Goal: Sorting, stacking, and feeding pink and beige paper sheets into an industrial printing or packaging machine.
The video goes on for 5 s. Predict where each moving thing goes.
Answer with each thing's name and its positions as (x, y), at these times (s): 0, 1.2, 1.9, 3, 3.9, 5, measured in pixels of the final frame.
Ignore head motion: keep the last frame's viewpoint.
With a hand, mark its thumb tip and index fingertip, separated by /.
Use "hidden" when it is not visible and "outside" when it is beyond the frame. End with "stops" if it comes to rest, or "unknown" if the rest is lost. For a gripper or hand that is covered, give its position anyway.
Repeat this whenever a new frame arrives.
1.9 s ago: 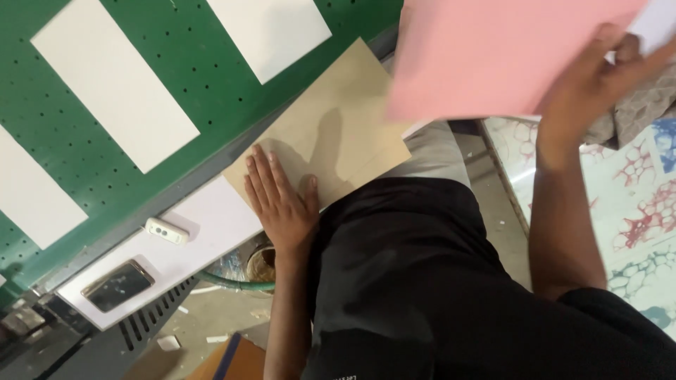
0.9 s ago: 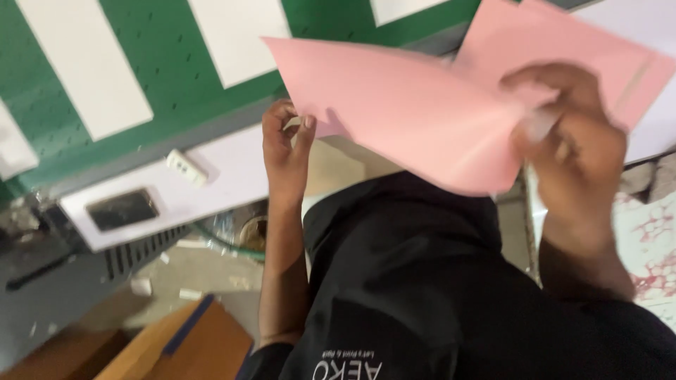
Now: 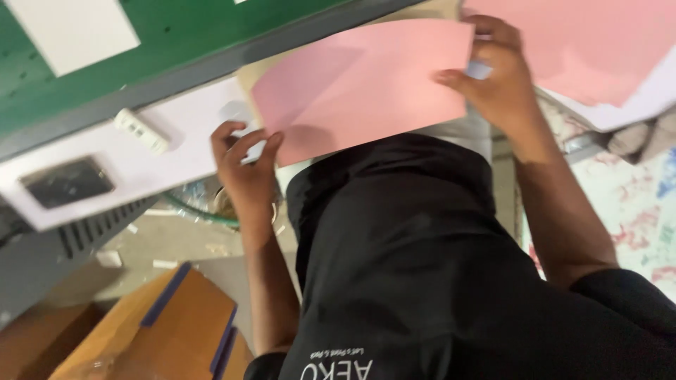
pink paper sheet: (361, 89) (380, 76) (545, 11) stops
pink paper sheet: hidden hidden hidden (355, 88) (360, 86) (373, 80)
left hand: (283, 138)/(269, 136) (329, 132)/(310, 84) (336, 120)/(293, 85) (283, 127)/(271, 119) (280, 130)/(269, 115) (343, 119)/(296, 82)
right hand: (437, 80)/(447, 66) (426, 64)/(498, 5) outside (448, 76)/(461, 67) (429, 73)/(451, 67) (409, 81)/(481, 7)

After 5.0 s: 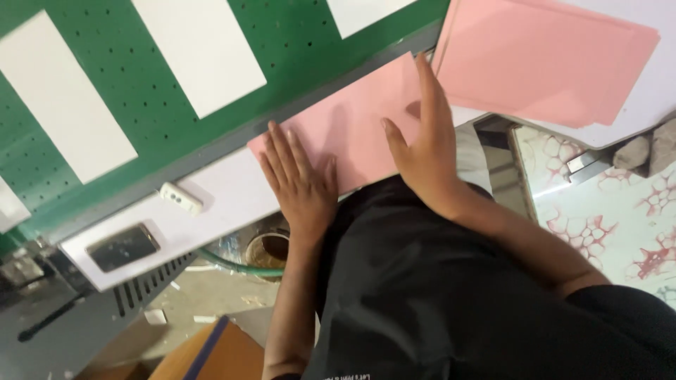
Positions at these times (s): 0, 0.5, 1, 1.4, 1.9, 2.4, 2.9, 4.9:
pink paper sheet: (346, 127) (472, 99) (563, 61) (563, 61) (563, 61) (563, 61) (563, 61) hidden
pink paper sheet: hidden hidden hidden hidden (407, 119) (388, 95) (374, 111) (556, 24)
left hand: (330, 158)/(287, 132) (326, 164)/(276, 137) (276, 186)/(233, 176) (296, 183)/(244, 171) (262, 154)/(250, 132) (293, 164)/(283, 164) (292, 175)/(279, 170) (222, 203)/(175, 215)
right hand: (382, 122)/(429, 63) (554, 65)/outside (622, 26)/outside outside (454, 149)/(458, 140) (429, 92)/(439, 74) (418, 97)/(427, 77) outside

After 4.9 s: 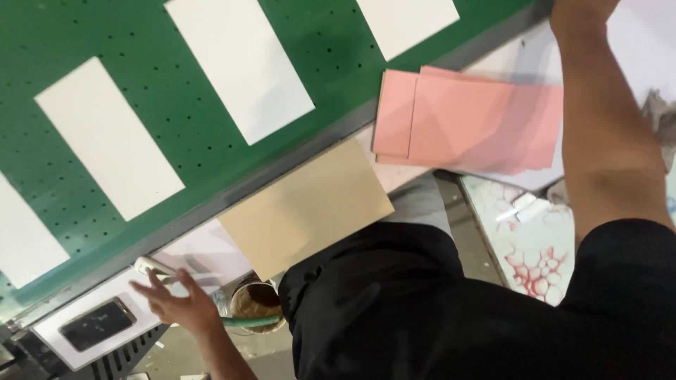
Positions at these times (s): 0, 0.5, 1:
left hand: (179, 269)/(130, 283) (249, 168)/(210, 145) (306, 153)/(289, 133)

